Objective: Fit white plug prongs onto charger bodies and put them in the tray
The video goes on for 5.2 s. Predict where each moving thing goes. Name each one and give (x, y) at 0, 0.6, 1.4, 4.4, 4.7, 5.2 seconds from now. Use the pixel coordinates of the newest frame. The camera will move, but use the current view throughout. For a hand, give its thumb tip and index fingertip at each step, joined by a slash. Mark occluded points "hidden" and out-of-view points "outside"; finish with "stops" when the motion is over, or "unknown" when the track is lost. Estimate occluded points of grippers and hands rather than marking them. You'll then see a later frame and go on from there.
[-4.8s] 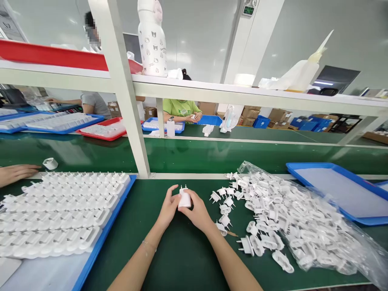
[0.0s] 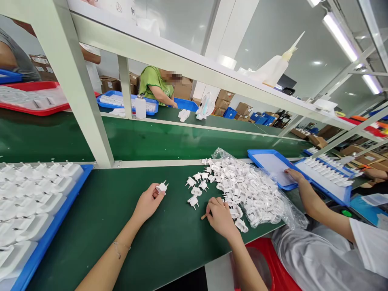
blue tray of chargers: (33, 222) (33, 222) (33, 222) (153, 247) (201, 200) (241, 171)
white assembled charger: hidden hidden hidden hidden (224, 202) (254, 158)
small wooden stick: (205, 216) (199, 236) hidden hidden hidden hidden
right hand: (212, 213)/(210, 214) (207, 179)/(204, 177) (187, 170)/(182, 170) (233, 197)/(232, 210) (271, 192)/(266, 201) (294, 178)/(290, 179)

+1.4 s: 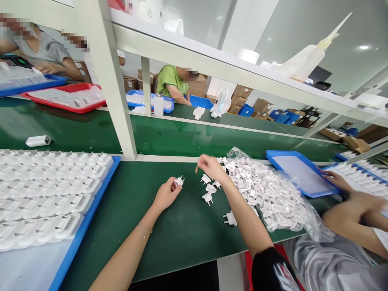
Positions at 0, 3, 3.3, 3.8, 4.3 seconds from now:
blue tray of chargers: (45, 218) (187, 241) (227, 199) (268, 171) (273, 171)
white assembled charger: hidden hidden (244, 199) (275, 159) (290, 158)
right hand: (203, 166)/(199, 166) (251, 197)/(249, 209) (293, 196)/(286, 205) (323, 184)/(317, 184) (338, 197)/(330, 200)

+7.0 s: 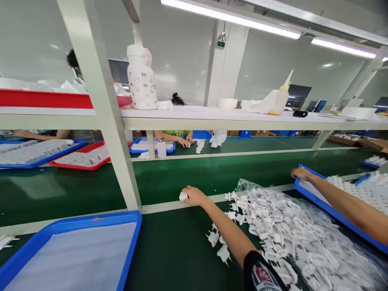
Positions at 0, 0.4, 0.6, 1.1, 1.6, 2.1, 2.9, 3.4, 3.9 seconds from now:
white charger body: (183, 196) (193, 248) (195, 240) (201, 209) (200, 210) (199, 210) (201, 209) (197, 186) (42, 238)
white plug prong cap: hidden hidden hidden (229, 203) (206, 203) (201, 207) (202, 208) (190, 187) (37, 234)
right hand: (184, 202)/(185, 196) (209, 233)/(208, 221) (236, 212)/(236, 207) (230, 207)/(230, 202) (205, 205)/(204, 203) (201, 208)/(200, 208) (202, 210)/(199, 207) (210, 250)/(207, 238) (209, 252)/(206, 240)

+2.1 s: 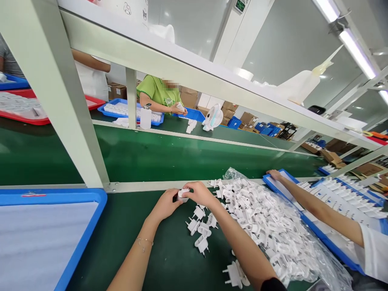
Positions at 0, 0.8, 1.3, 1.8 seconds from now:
white charger body: (182, 196) (183, 196) (187, 173) outside
white plug prong cap: (184, 192) (184, 193) (178, 171) outside
left hand: (182, 200)/(184, 196) (183, 197)/(185, 190) (183, 185)/(185, 171) outside
right hand: (183, 193)/(182, 193) (184, 196)/(181, 192) (188, 240)/(185, 226) (184, 238)/(183, 224)

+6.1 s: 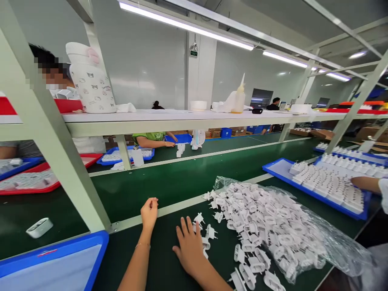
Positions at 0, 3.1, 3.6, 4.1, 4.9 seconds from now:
white plug prong cap: hidden hidden hidden (194, 240) (193, 228)
left hand: (156, 200)/(158, 201) (167, 207)/(170, 206) (166, 209)/(170, 208) (164, 208)/(168, 209) (149, 199)/(144, 194)

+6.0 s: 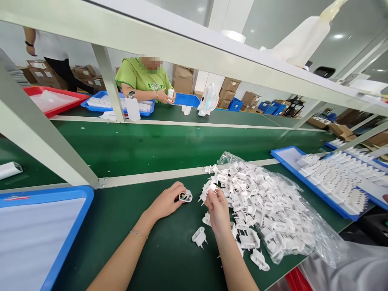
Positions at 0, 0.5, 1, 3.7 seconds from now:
white plug prong cap: (212, 187) (196, 192) (187, 196) hidden
left hand: (184, 198)/(187, 198) (184, 200)/(187, 195) (186, 203)/(186, 199) (73, 29)/(91, 47)
right hand: (211, 189)/(211, 189) (197, 196)/(197, 192) (190, 197)/(187, 196) unknown

